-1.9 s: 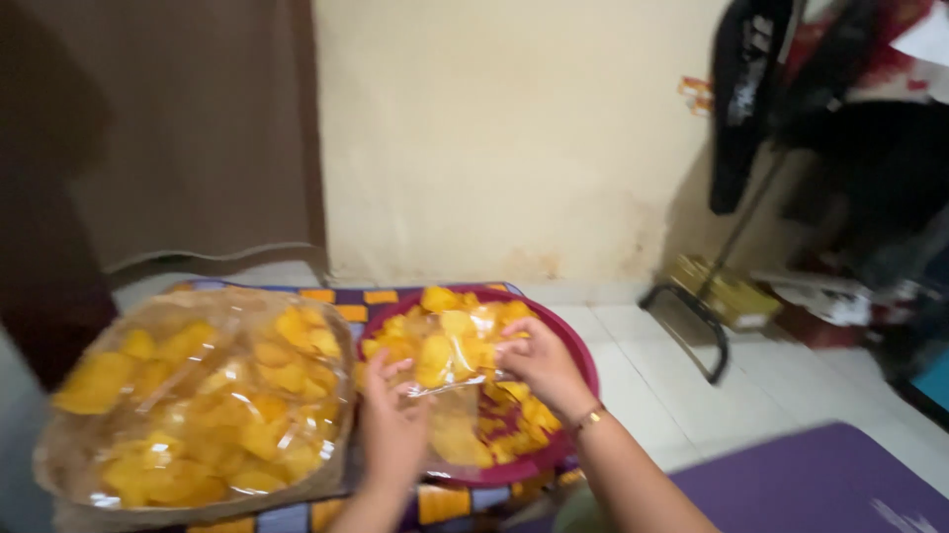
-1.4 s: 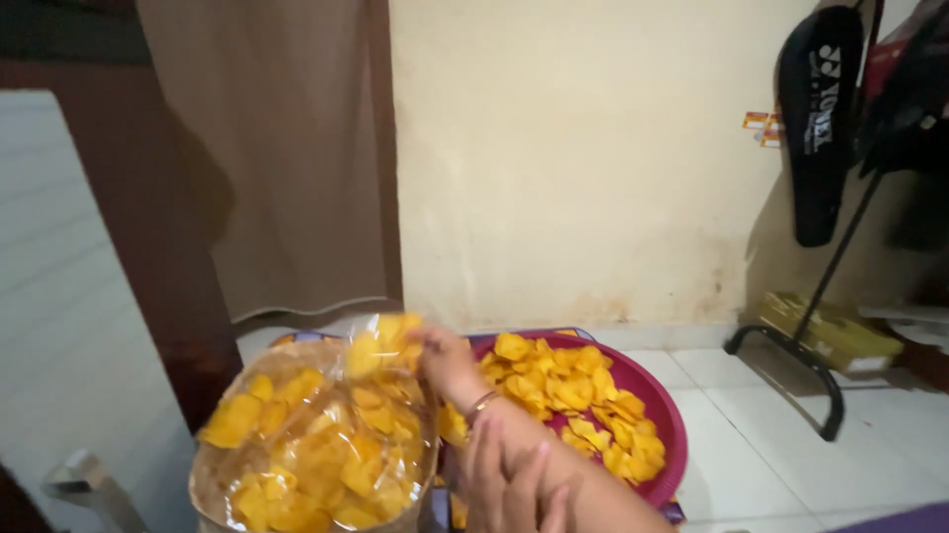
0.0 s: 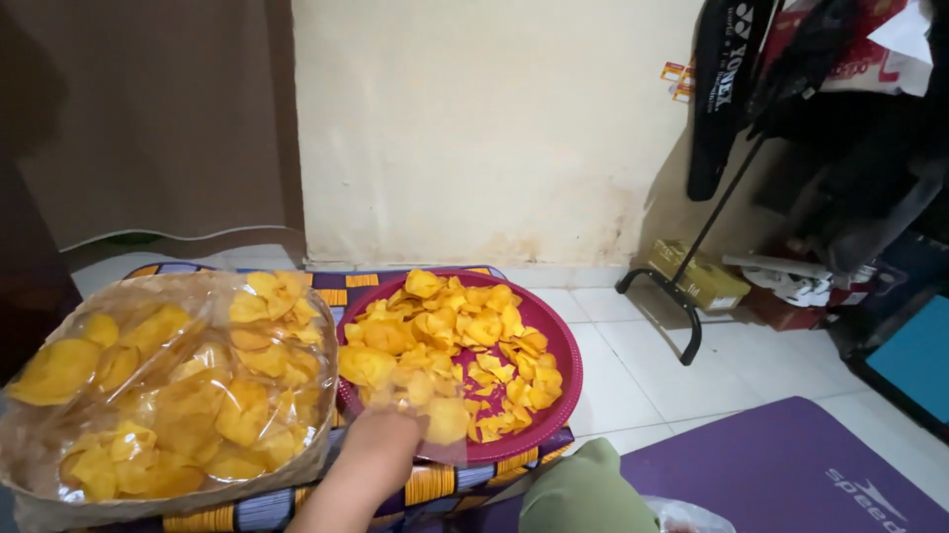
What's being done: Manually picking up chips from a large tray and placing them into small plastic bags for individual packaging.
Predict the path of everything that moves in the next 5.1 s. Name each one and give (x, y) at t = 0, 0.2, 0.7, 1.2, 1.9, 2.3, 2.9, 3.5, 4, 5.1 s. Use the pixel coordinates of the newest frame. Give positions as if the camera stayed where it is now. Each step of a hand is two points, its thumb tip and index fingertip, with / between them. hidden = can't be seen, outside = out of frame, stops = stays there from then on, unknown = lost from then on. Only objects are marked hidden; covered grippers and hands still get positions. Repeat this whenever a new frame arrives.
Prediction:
small clear plastic bag: (423, 415) (429, 404) (450, 420) (437, 380) (462, 387) (462, 355) (435, 394) (453, 422) (460, 358) (453, 425)
left hand: (410, 438)/(415, 436) (407, 436)/(424, 431) (440, 443)/(439, 418) (431, 397)/(392, 350) (413, 391)/(405, 366) (399, 397)/(402, 348) (414, 375)/(406, 343) (428, 384)/(429, 375) (402, 372)/(404, 358) (444, 414)/(449, 382)

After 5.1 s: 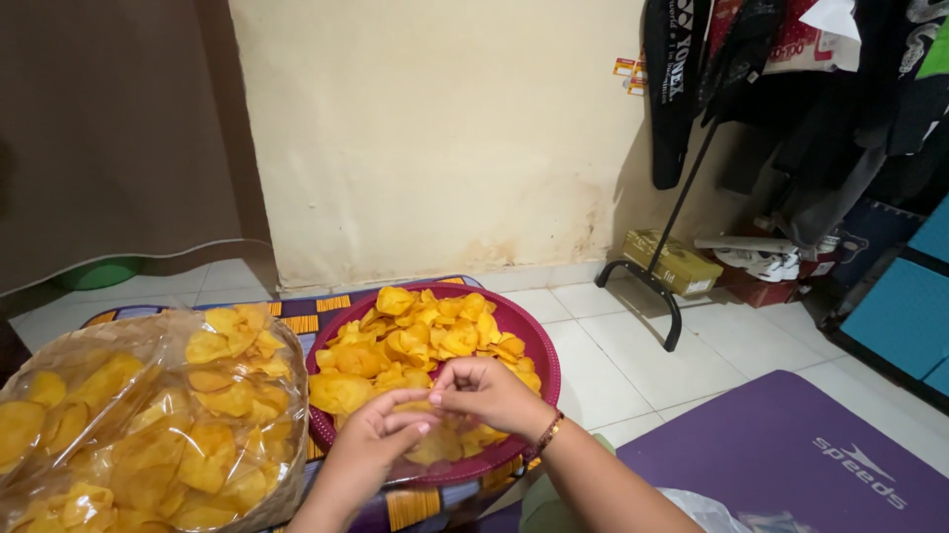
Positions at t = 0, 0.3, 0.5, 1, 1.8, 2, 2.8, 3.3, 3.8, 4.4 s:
small clear plastic bag: (433, 440) (439, 456) (440, 473) (439, 475) (436, 464) (436, 463) (433, 473) (436, 469) (422, 443) (423, 444)
left hand: (423, 430)/(427, 396) (432, 435)/(427, 424) (419, 414)/(436, 423) (429, 432)/(420, 424) (429, 419)/(433, 429) (422, 424)/(427, 411) (428, 435)/(431, 415) (429, 425)/(443, 415) (396, 395)/(423, 399) (406, 406)/(421, 391)
right hand: (436, 399)/(439, 402) (434, 404)/(437, 405) (435, 402)/(436, 402) (437, 405)/(432, 406) (442, 397)/(443, 409) (445, 395)/(445, 405) (447, 427)/(447, 415) (449, 427)/(450, 411) (429, 426)/(429, 400) (430, 424)/(435, 408)

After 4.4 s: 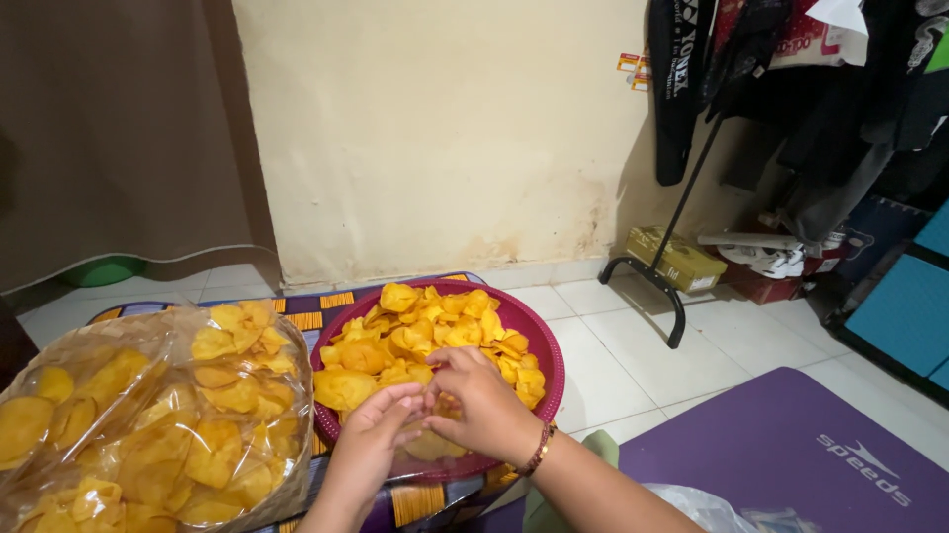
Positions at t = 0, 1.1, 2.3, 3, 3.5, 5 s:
small clear plastic bag: (424, 441) (421, 444) (419, 456) (415, 455) (412, 461) (406, 432)
left hand: (407, 403)/(423, 389) (399, 401)/(422, 385) (415, 410)/(411, 384) (416, 411)/(405, 423) (434, 429)/(415, 396) (405, 441)/(402, 403)
right hand: (431, 421)/(437, 406) (424, 418)/(431, 415) (427, 444)/(433, 436) (429, 441)/(441, 438) (439, 445)/(447, 451) (443, 434)/(433, 425)

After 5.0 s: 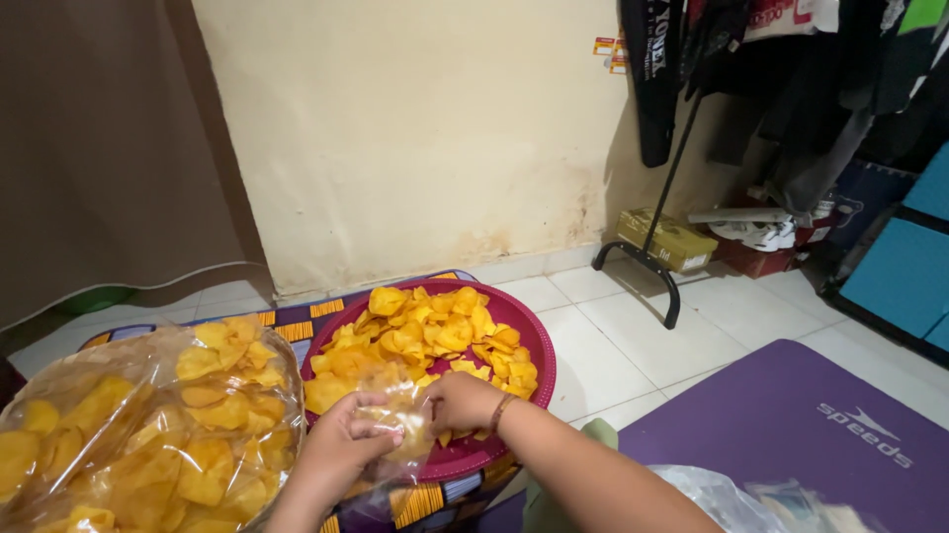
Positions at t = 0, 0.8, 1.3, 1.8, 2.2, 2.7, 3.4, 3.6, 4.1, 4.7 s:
small clear plastic bag: (394, 432) (400, 443) (400, 448) (405, 441) (409, 440) (414, 438) (416, 456) stops
large oval yellow chip: hidden (424, 369) (441, 368) (429, 387) (429, 368) (426, 389) (420, 447) stops
left hand: (394, 441)/(389, 403) (405, 446)/(400, 403) (405, 448)/(399, 403) (408, 452)/(397, 403) (411, 455)/(407, 411) (411, 454)/(398, 408) (416, 450)/(408, 409) (414, 447)/(409, 409) (409, 428)/(410, 414) (411, 429)/(413, 407)
right hand: (434, 430)/(424, 422) (451, 339)/(451, 340) (467, 334)/(468, 337) (455, 352)/(457, 351) (458, 340)/(459, 340) (441, 360)/(445, 360) (412, 400)/(422, 400) (419, 376)/(428, 378) (415, 393)/(423, 393) (416, 384)/(422, 386)

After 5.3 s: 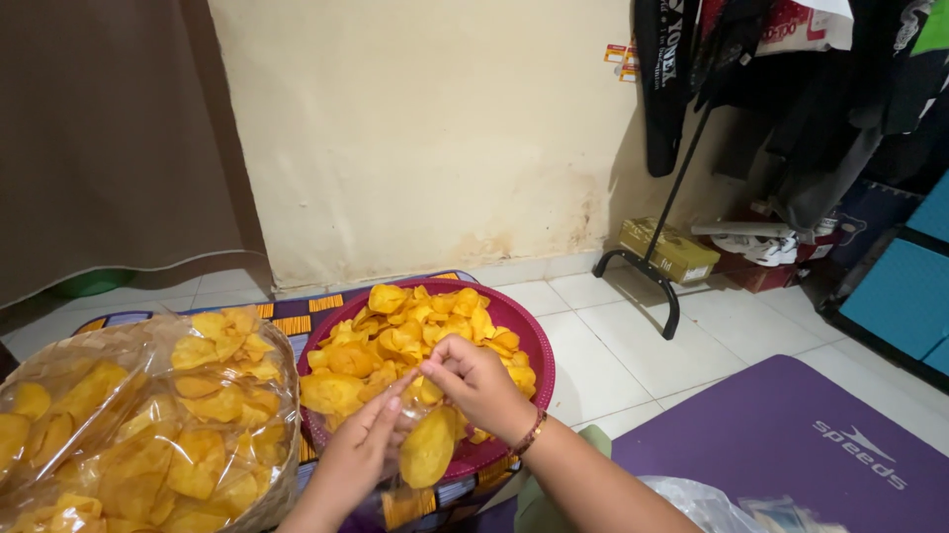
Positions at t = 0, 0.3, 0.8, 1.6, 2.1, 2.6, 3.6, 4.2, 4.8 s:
small clear plastic bag: (420, 441) (416, 447) (421, 454) (412, 407) (416, 391) (418, 404) (401, 397) (391, 376) (378, 373)
large oval yellow chip: (427, 447) (422, 454) (429, 466) (435, 413) (435, 410) (438, 415) (421, 407) (407, 387) (386, 389)
left hand: (395, 403)/(413, 376) (390, 397)/(410, 367) (393, 398)/(411, 370) (406, 418)/(413, 386) (397, 414)/(407, 382) (408, 418)/(419, 392) (393, 406)/(403, 379) (391, 410)/(388, 357) (376, 401)/(368, 351)
right hand: (426, 369)/(431, 374) (415, 389)/(421, 387) (407, 422)/(402, 409) (441, 361)/(439, 347) (466, 343)/(459, 327) (441, 367)/(446, 356) (448, 353)/(428, 355) (437, 369)/(439, 346) (470, 348)/(460, 346)

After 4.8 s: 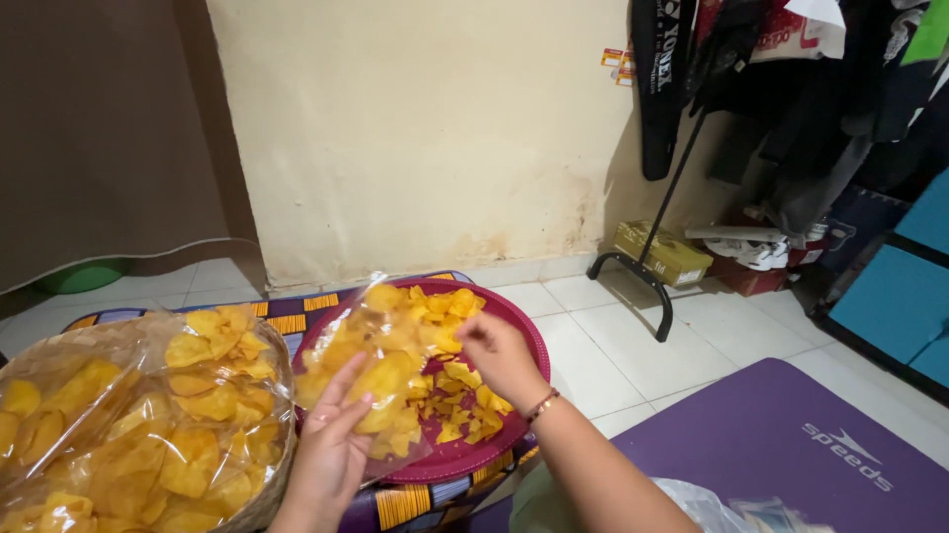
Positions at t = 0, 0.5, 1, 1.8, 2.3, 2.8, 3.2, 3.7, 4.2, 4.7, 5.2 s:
small clear plastic bag: (374, 373) (356, 376) (360, 382) (371, 393) (393, 390) (366, 388) (362, 395) (350, 388) (338, 390) (345, 385) (352, 389)
large oval yellow chip: (381, 389) (355, 381) (362, 393) (385, 412) (402, 411) (374, 402) (363, 406) (347, 398) (341, 401) (351, 391) (354, 395)
left hand: (372, 401)/(363, 351) (343, 399)/(335, 345) (349, 406)/(337, 359) (370, 420)/(372, 378) (379, 416)/(382, 375) (347, 423)/(347, 383) (343, 426)/(330, 392) (327, 410)/(332, 384) (330, 423)/(330, 400) (338, 414)/(328, 380) (342, 415)/(334, 383)
right hand: (465, 348)/(456, 346) (423, 436)/(415, 417) (437, 398)/(455, 398) (439, 336)/(431, 333) (445, 322)/(431, 321) (461, 451)/(458, 426) (447, 421)/(450, 423) (433, 431)/(426, 384) (472, 405)/(459, 414) (439, 468)/(446, 419) (439, 417)/(444, 407)

